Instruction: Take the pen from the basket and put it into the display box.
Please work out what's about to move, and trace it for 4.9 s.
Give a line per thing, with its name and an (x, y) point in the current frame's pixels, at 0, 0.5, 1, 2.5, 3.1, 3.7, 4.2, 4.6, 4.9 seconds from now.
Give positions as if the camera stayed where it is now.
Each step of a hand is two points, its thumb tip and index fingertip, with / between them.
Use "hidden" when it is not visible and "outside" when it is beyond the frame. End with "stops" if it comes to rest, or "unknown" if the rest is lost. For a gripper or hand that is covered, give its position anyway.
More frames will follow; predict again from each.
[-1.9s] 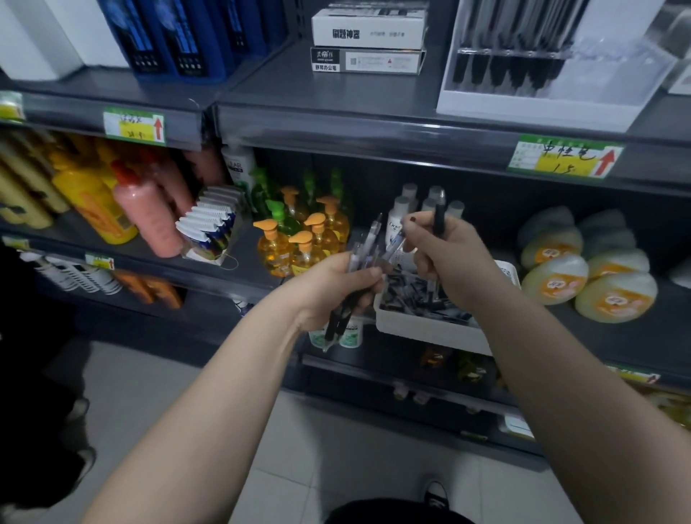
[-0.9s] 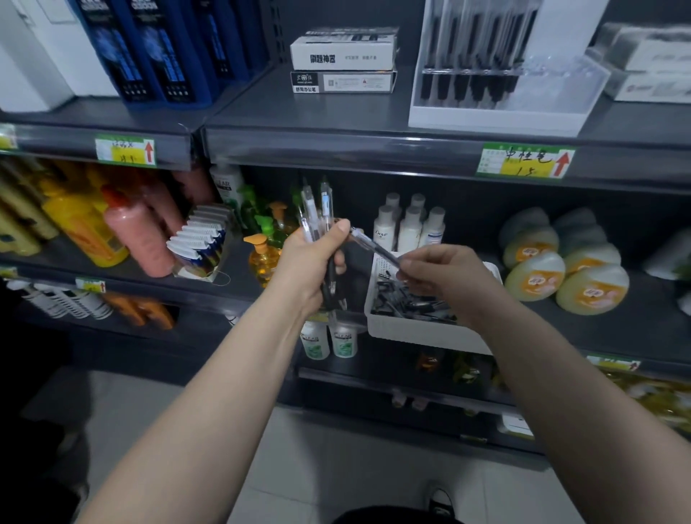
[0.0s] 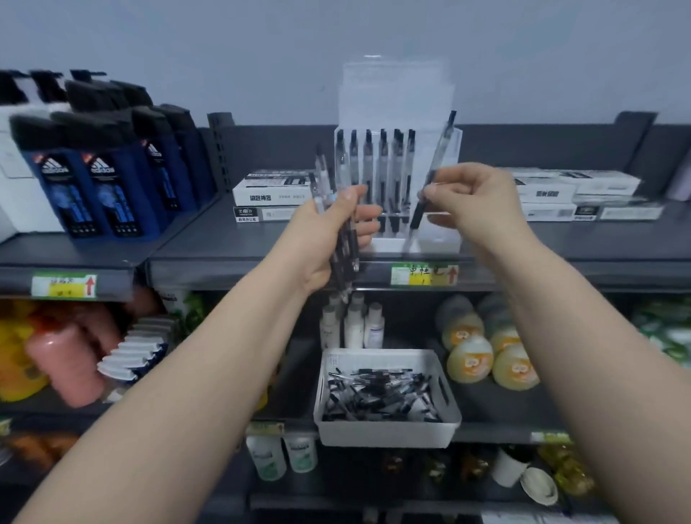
bunch of black gel pens: (336, 221) (357, 214) (360, 220) (357, 223) (376, 228) (400, 240) (370, 229) (377, 232) (394, 222)
black gel pen: (432, 175) (416, 169) (411, 178) (411, 178) hidden hidden hidden hidden hidden
black gel pen: hidden hidden hidden (428, 150) (415, 177) hidden hidden hidden hidden
black gel pen: hidden hidden hidden hidden hidden (423, 212) (436, 144) (420, 171) (427, 167)
left hand: (353, 188)/(367, 190) (372, 176)/(384, 178) (382, 191)/(396, 195) (377, 194)/(389, 199) (398, 204)/(414, 205) (427, 200)/(447, 211) (393, 187)/(402, 192) (400, 190)/(417, 197) (423, 202)/(438, 211)
right hand: (425, 191)/(431, 180) (409, 179)/(413, 174) (411, 174)/(416, 168) (426, 134)/(437, 125) (414, 183)/(420, 171) (430, 192)/(431, 179) (442, 130)/(446, 113) (419, 160)/(419, 153) (434, 154)/(430, 151)

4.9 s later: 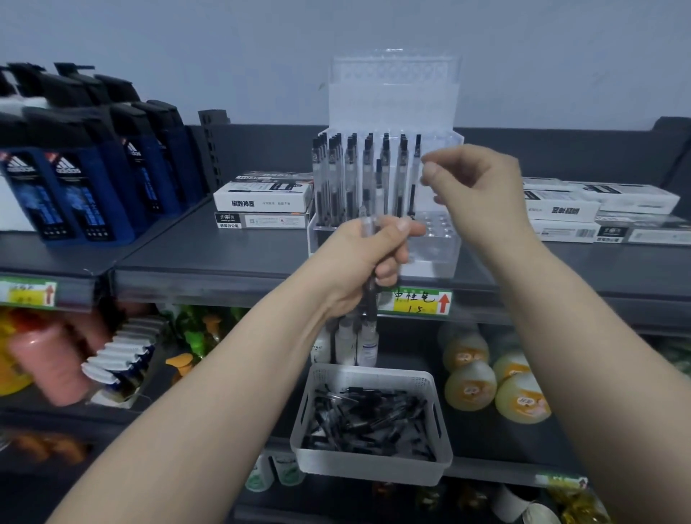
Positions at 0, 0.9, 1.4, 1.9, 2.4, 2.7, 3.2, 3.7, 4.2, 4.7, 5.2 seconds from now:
black gel pen: hidden (437, 152) (415, 182) (420, 179) hidden hidden hidden hidden hidden hidden hidden
black gel pen: hidden (358, 247) (367, 260) (405, 238) (435, 154) (429, 155) (432, 159) (417, 192) hidden hidden hidden
left hand: (407, 222)/(424, 233) (382, 212)/(392, 205) (395, 221)/(410, 215) (426, 231)/(427, 233) (318, 220)/(312, 203) (324, 228)/(313, 205) (326, 233)/(316, 211) (329, 233)/(318, 209) (330, 348)/(325, 310) (335, 439)/(326, 403) (346, 424)/(335, 393)
right hand: (423, 166)/(419, 161) (442, 132)/(449, 120) (411, 177)/(416, 167) (412, 185)/(420, 179) (442, 126)/(444, 112) (435, 125)/(437, 109) (439, 131)/(438, 113) (415, 174)/(417, 170) (409, 345)/(413, 310) (409, 427)/(407, 397) (391, 418)/(377, 393)

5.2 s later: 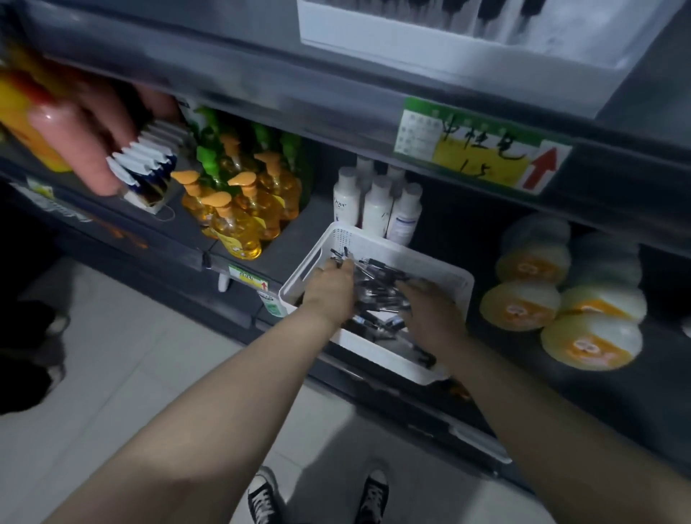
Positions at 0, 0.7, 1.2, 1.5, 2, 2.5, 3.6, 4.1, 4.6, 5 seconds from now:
bunch of black gel pens: hidden (348, 273) (351, 267) (355, 257) (292, 312) (180, 322) (175, 255) (201, 290) (220, 315) (215, 312)
small bunch of black gel pens: hidden hidden (410, 268) (410, 246) (349, 227) (235, 216) (269, 244) (247, 293) hidden hidden
left hand: (349, 296)/(348, 261) (347, 296)/(333, 267) (364, 263)/(348, 232) (368, 252)/(367, 244) (327, 288)/(326, 285) (216, 293)/(212, 306) (214, 221)/(205, 226) (237, 271)/(266, 288) (249, 317)/(268, 315) (245, 329)/(257, 329)
right hand: (403, 306)/(397, 276) (416, 300)/(403, 291) (412, 280)/(406, 281) (409, 263)/(396, 262) (320, 240)/(320, 249) (206, 239)/(220, 271) (282, 242)/(281, 236) (253, 257)/(256, 264) (226, 238)/(248, 198) (213, 259)/(210, 260)

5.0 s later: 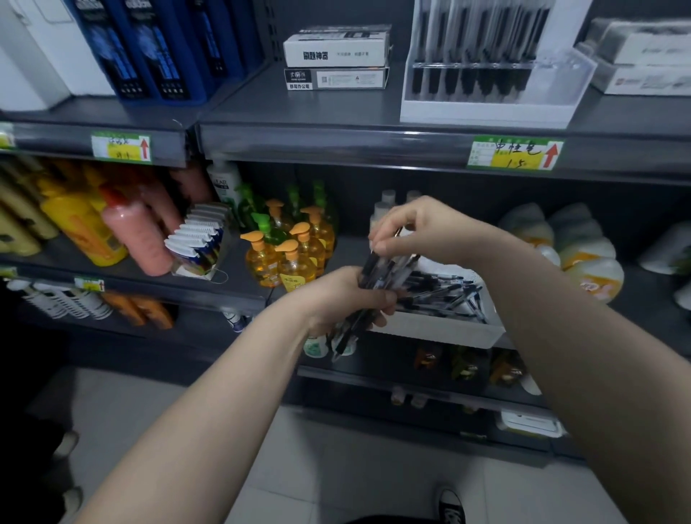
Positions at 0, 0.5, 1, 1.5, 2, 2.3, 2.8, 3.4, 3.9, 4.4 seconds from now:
bunch of black gel pens: (367, 294) (340, 274) (348, 267) (370, 244) (439, 119) (488, 37) (524, 13) (504, 16) (516, 19) (474, 18)
black gel pen: (373, 265) (383, 224) hidden hidden hidden hidden hidden hidden hidden hidden
black gel pen: hidden hidden hidden (409, 226) (546, 50) outside outside outside outside outside
left hand: (394, 298)/(400, 297) (354, 257)/(360, 254) (363, 257)/(368, 252) (387, 232)/(411, 227) (461, 111)/(479, 111) (522, 25)/(536, 24) (555, 0)/(571, 3) outside (546, 9)/(561, 8) (509, 9)/(520, 1)
right hand: (373, 250)/(373, 251) (424, 232)/(419, 232) (380, 260)/(379, 260) (410, 193)/(414, 192) (553, 6)/(560, 7) outside outside outside outside outside

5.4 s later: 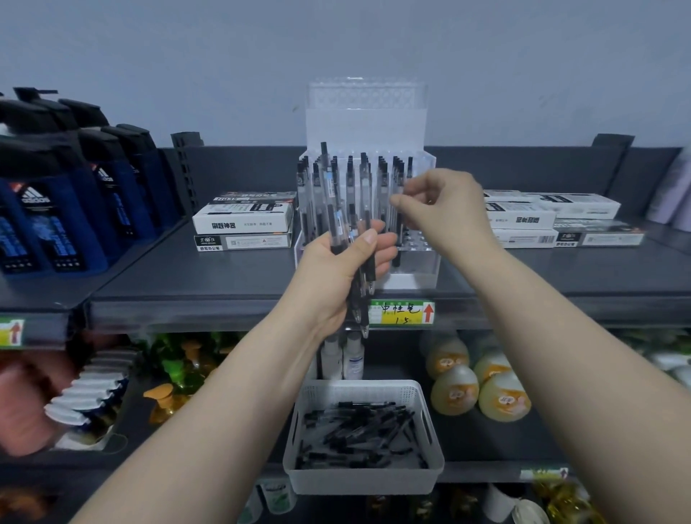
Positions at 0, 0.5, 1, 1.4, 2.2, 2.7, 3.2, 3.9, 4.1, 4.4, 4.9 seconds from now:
bunch of black gel pens: (348, 236) (387, 249) (356, 255) (369, 258) (381, 255) (359, 257) (369, 256) hidden hidden hidden hidden
black gel pen: hidden (410, 244) (422, 186) (409, 206) hidden hidden hidden hidden hidden hidden hidden
black gel pen: hidden hidden hidden hidden (421, 227) (428, 186) (416, 203) hidden hidden hidden hidden
black gel pen: hidden hidden hidden hidden hidden hidden hidden (445, 190) (436, 182) (415, 210) hidden
black gel pen: hidden hidden hidden hidden hidden hidden hidden (359, 234) (351, 229) (362, 236) (420, 230)
left hand: (375, 232)/(384, 225) (415, 242)/(429, 244) (381, 237)/(389, 230) (396, 242)/(406, 234) (405, 242)/(426, 251) (383, 247)/(399, 249) (393, 253)/(412, 268) (390, 249)/(412, 259) (378, 245)/(401, 254) (389, 254)/(413, 265) (440, 267)/(454, 285)
right hand: (386, 194)/(399, 194) (409, 204)/(416, 197) (422, 166)/(425, 162) (405, 194)/(407, 194) (424, 197)/(429, 183) (428, 157)/(439, 145) (425, 181)/(429, 179) (446, 178)/(455, 164) (438, 168)/(444, 157) (410, 210)/(417, 202) (418, 228)/(427, 220)

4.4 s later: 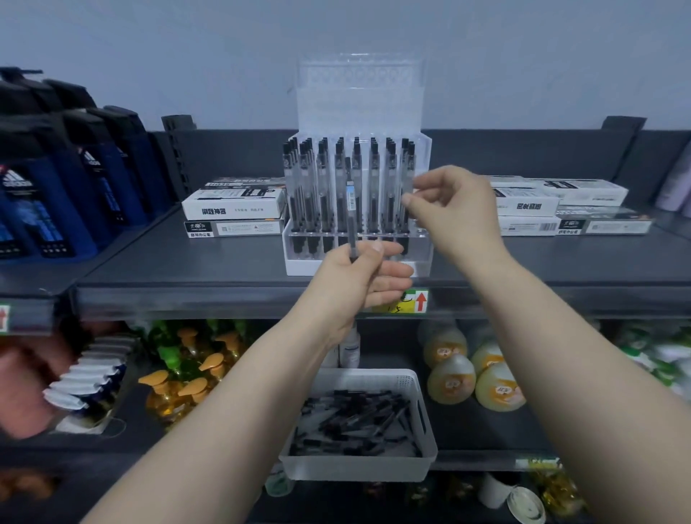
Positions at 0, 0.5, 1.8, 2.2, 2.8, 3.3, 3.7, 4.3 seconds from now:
black gel pen: (351, 221) (410, 214) (434, 157) (417, 185) (411, 185) hidden hidden hidden
left hand: (379, 240)/(404, 251) (432, 254)/(445, 273) (324, 247)/(284, 208) (323, 247)/(286, 212) (320, 269)/(288, 218) (315, 413)/(307, 374) (321, 443)/(309, 412) (327, 443)/(312, 419)
right hand: (403, 194)/(410, 185) (408, 212)/(417, 204) (432, 146)/(430, 129) (415, 175)/(414, 172) (422, 216)/(437, 183) (389, 404)/(392, 370) (381, 421)/(378, 392) (363, 422)/(358, 409)

